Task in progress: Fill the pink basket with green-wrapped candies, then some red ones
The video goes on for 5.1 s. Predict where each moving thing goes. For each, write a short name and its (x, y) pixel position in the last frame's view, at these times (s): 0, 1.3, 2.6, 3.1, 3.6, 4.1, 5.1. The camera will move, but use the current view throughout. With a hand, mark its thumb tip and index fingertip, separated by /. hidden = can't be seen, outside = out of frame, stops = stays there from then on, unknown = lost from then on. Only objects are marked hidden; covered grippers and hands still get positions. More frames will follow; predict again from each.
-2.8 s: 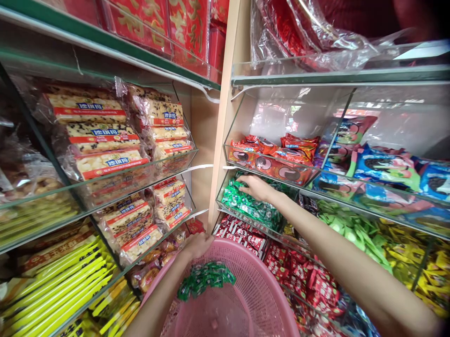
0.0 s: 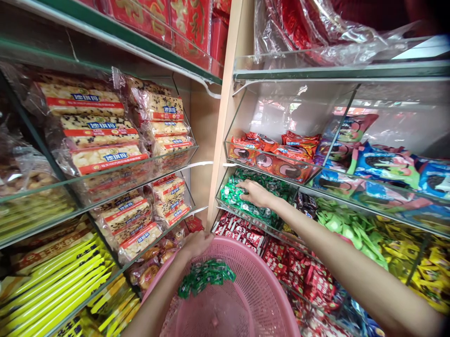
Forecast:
pink plastic basket: (221, 297) (220, 299) (221, 301) (220, 303) (221, 307) (220, 313) (221, 313)
small handful of green-wrapped candies: hidden hidden hidden (242, 196) (227, 213) hidden hidden
right hand: (241, 197)/(235, 187) (229, 196)/(233, 194) (239, 198)/(238, 194) (241, 197)/(237, 189) (229, 220)/(221, 208) (211, 269)/(203, 265) (202, 276)/(194, 267)

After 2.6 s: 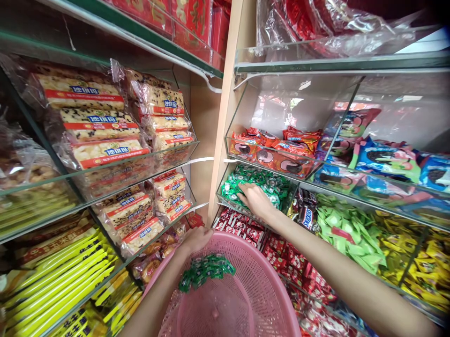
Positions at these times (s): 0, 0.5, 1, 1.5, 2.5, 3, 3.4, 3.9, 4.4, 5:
pink plastic basket: (221, 294) (221, 296) (222, 299) (221, 305) (222, 305) (223, 306) (223, 306) (224, 307) (222, 307) (221, 302)
small handful of green-wrapped candies: hidden (243, 192) (228, 208) hidden hidden hidden hidden hidden hidden hidden
right hand: (239, 194)/(238, 190) (241, 193)/(237, 185) (230, 215)/(222, 203) (212, 263)/(204, 260) (204, 270)/(196, 261) (203, 271)/(199, 256) (203, 267)/(201, 253) (206, 267)/(204, 249) (208, 260)/(207, 251) (228, 218)/(224, 216)

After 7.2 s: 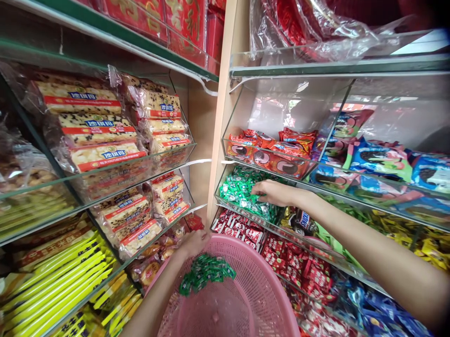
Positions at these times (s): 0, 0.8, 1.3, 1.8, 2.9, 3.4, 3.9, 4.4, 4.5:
right hand: (259, 199)/(252, 199) (260, 200)/(246, 197) (255, 196)/(252, 193) (240, 203)/(242, 201) (245, 210)/(235, 196) (247, 209)/(237, 196) (245, 205)/(236, 198) (240, 195)/(234, 189) (241, 196)/(234, 189)

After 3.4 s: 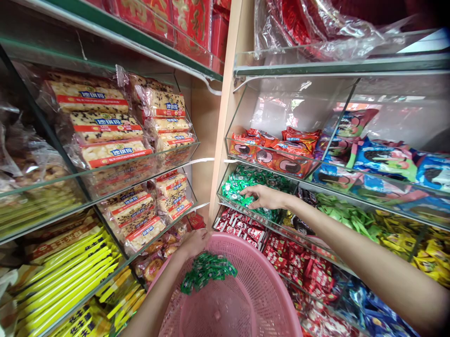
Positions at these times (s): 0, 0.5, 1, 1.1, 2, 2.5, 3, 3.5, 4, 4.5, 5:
pink plastic basket: (223, 295) (224, 295) (222, 295) (222, 296) (224, 303) stops
right hand: (249, 208)/(239, 195) (247, 204)/(239, 197) (243, 194)/(236, 188) (243, 194)/(236, 188) (213, 272)/(204, 270) (197, 309)/(193, 302) (194, 317)/(190, 319) (203, 307)/(203, 300) (208, 307)/(201, 293) (208, 310)/(200, 287) (206, 303)/(204, 272)

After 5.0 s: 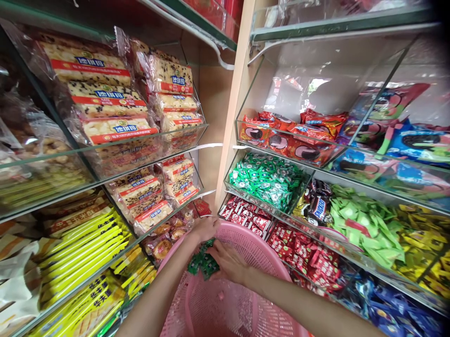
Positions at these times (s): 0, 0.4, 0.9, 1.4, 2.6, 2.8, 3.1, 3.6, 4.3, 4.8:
right hand: (210, 281)/(209, 254) (212, 277)/(214, 255) (209, 272)/(216, 254) (212, 275)/(216, 255) (267, 195)/(275, 195) (265, 193)/(277, 196) (266, 194)/(273, 198) (270, 189)/(274, 193) (269, 195)/(266, 186) (265, 194)/(263, 186)

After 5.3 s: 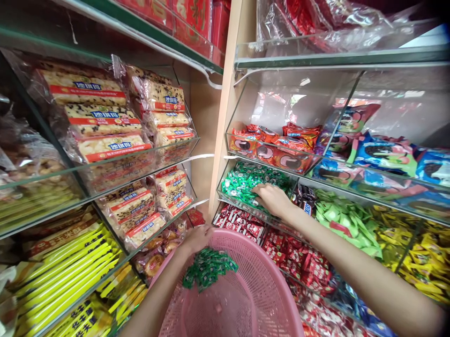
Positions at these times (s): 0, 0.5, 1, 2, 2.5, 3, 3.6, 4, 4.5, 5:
right hand: (258, 197)/(255, 195) (257, 197)/(256, 198) (253, 204)/(247, 191) (250, 198)/(247, 195) (249, 197)/(248, 196) (251, 204)/(246, 196) (246, 196)/(247, 198) (255, 201)/(256, 203) (255, 207)/(254, 203) (252, 199)/(253, 196)

